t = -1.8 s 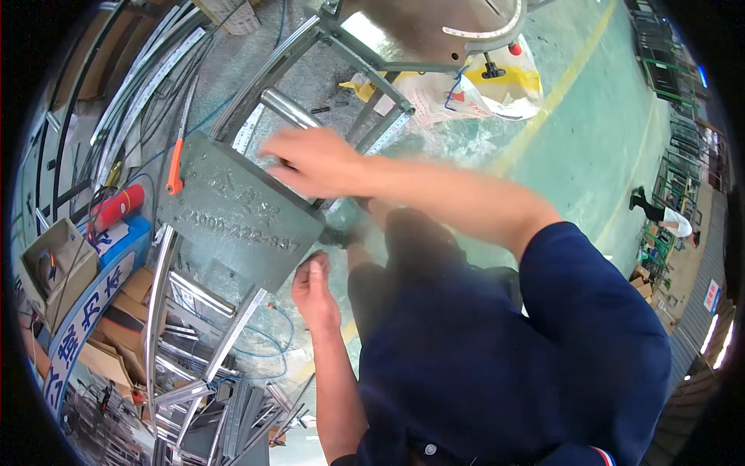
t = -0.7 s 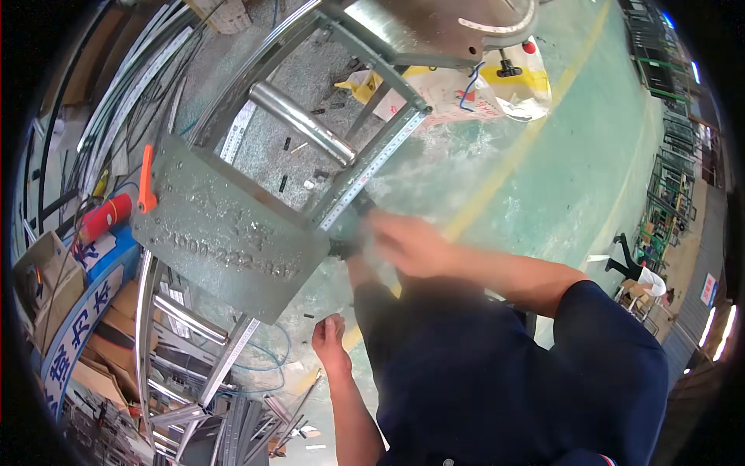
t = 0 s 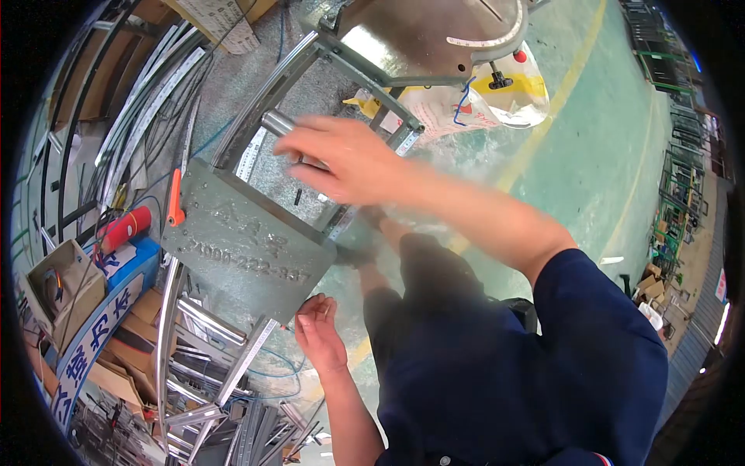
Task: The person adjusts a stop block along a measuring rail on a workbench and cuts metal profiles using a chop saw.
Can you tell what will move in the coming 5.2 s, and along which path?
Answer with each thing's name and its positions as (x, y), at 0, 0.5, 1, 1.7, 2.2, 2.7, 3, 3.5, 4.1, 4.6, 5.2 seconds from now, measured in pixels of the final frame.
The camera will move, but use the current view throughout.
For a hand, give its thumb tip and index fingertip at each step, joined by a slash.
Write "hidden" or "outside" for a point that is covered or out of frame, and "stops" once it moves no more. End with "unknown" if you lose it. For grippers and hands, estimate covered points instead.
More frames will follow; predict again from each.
left hand: (304, 318)/(316, 301) (287, 312)/(294, 296) (283, 314)/(292, 300) (299, 316)/(307, 303) (318, 315)/(321, 306) (321, 320)/(325, 315) (319, 320)/(322, 315) (315, 318)/(320, 314) (316, 322)/(321, 317) (362, 321)/(364, 314) (457, 308)/(454, 309)
right hand: (300, 175)/(285, 152) (186, 215)/(189, 191) (185, 210)/(195, 191) (297, 184)/(288, 161) (403, 253)/(400, 245) (386, 260)/(381, 251) (382, 261)/(377, 252) (381, 257)/(376, 249) (387, 257)/(378, 245) (389, 244)/(353, 214) (552, 101)/(549, 94)

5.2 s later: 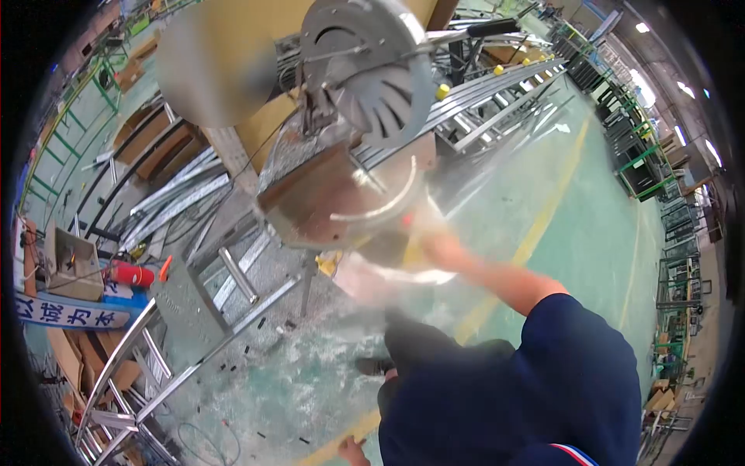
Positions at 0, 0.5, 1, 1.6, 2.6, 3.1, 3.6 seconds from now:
bundle of long metal profiles: (471, 96) (459, 96) (448, 102) (451, 115) (332, 166) (330, 166) (338, 162)
left hand: (352, 435)/(349, 436) (379, 356)/(381, 357) (433, 270)/(428, 275) (408, 209)/(404, 211) (293, 199)/(302, 209) (280, 204)/(287, 220) (277, 202)/(291, 214)
right hand: (427, 253)/(426, 248) (437, 131)/(421, 105) (438, 128)/(425, 114) (439, 129)/(428, 119) (430, 120)/(420, 112) (422, 118)/(414, 118) (428, 117)/(427, 114)

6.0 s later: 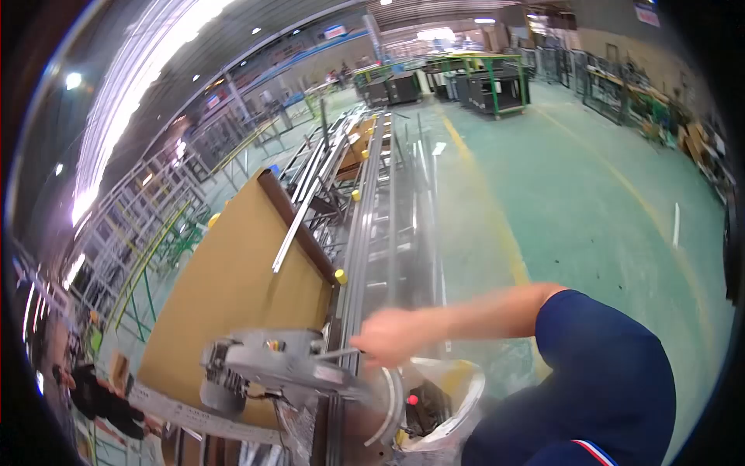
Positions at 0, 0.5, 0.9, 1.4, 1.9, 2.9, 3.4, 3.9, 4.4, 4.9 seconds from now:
gray chop saw head with black handle: hidden (256, 413) (250, 421) (247, 417) (266, 366) stops
bundle of long metal profiles: (359, 250) (359, 250) (359, 250) (359, 250) (359, 250) (358, 282) (367, 301) (357, 392) (337, 410) (334, 411)

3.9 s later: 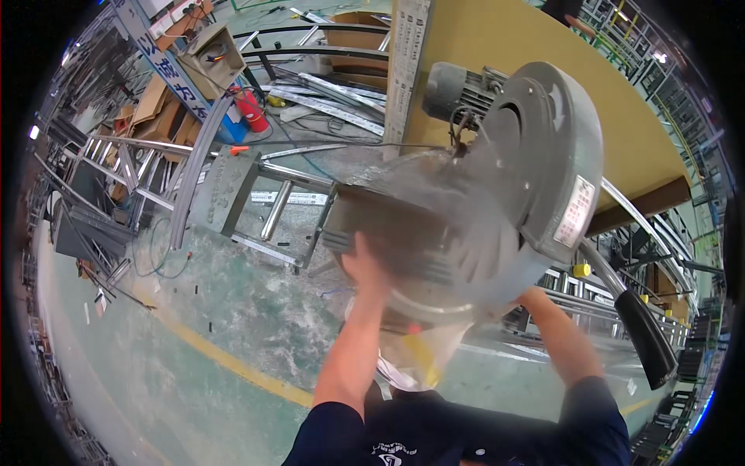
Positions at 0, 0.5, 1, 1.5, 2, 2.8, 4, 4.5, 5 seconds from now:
gray chop saw head with black handle: (530, 181) (530, 181) (530, 181) (530, 181) (530, 181) (530, 181) hidden (506, 194) (480, 175)
bundle of long metal profiles: (448, 270) (427, 230) (426, 225) (429, 225) (429, 224) (570, 277) (608, 306) stops
bundle of short gray metal profiles: hidden hidden hidden hidden hidden hidden hidden (385, 226) (299, 255)
left hand: (360, 235)/(360, 232) (346, 215)/(345, 231) (358, 208)/(350, 218) (353, 206)/(350, 221) (351, 202)/(347, 214) (352, 199)/(351, 216) unknown
right hand: (490, 292)/(485, 281) (545, 285)/(545, 271) (541, 272)/(542, 264) (553, 278)/(549, 271) (550, 273)/(543, 267) (599, 271)/(598, 268) unknown

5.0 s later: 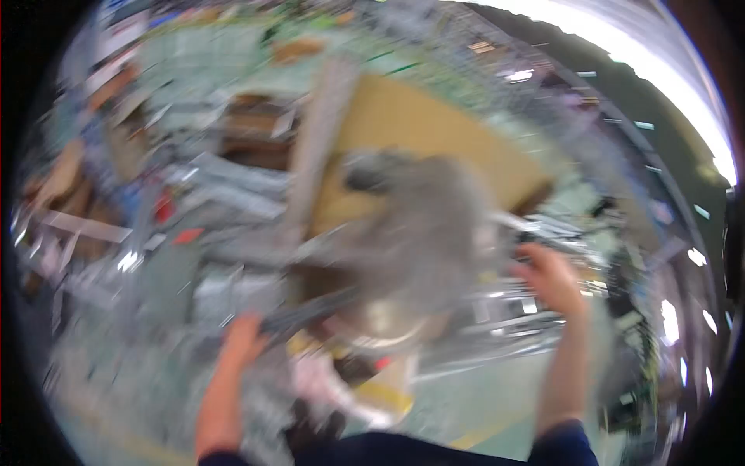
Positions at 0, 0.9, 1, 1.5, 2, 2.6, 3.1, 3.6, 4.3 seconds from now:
gray chop saw head with black handle: (431, 227) (400, 204) (396, 202) (412, 188) (434, 206) (451, 221) stops
bundle of long metal profiles: (518, 285) (518, 285) (518, 285) (518, 285) (518, 285) (518, 285) (501, 288) (507, 287) (507, 286)
bundle of short gray metal profiles: (291, 320) (112, 234) (113, 234) (119, 224) (146, 238) stops
left hand: (277, 327)/(271, 315) (122, 276)/(109, 271) (124, 278)/(111, 272) (107, 253)/(100, 245) unknown
right hand: (510, 274)/(508, 261) (537, 249)/(540, 248) (537, 248)/(539, 247) (529, 242)/(537, 236) unknown

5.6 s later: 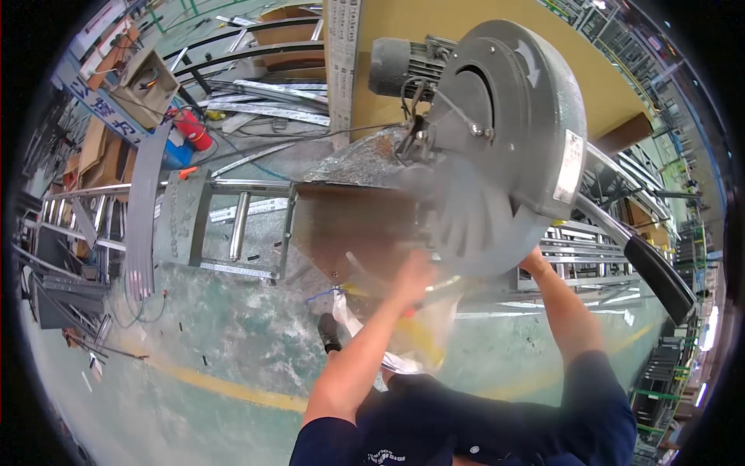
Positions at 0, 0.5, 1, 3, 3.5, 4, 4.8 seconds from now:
gray chop saw head with black handle: (506, 140) (506, 140) (506, 140) (462, 155) (492, 144) (487, 143) (475, 140)
single gray metal profile: (448, 259) (348, 207) (313, 195) hidden (355, 190) (167, 234) (126, 191)
left hand: (426, 266)/(417, 248) (300, 204)/(307, 209) (333, 200)/(334, 208) (398, 216)/(402, 199) (302, 195)/(304, 187) (130, 224)/(142, 218) (127, 218)/(124, 219)
right hand: (507, 247)/(503, 238) (521, 241)/(517, 233) (517, 218)/(516, 208) (442, 358)/(463, 335) (524, 354)/(537, 345) (625, 250)/(642, 209) (650, 186)/(671, 170)

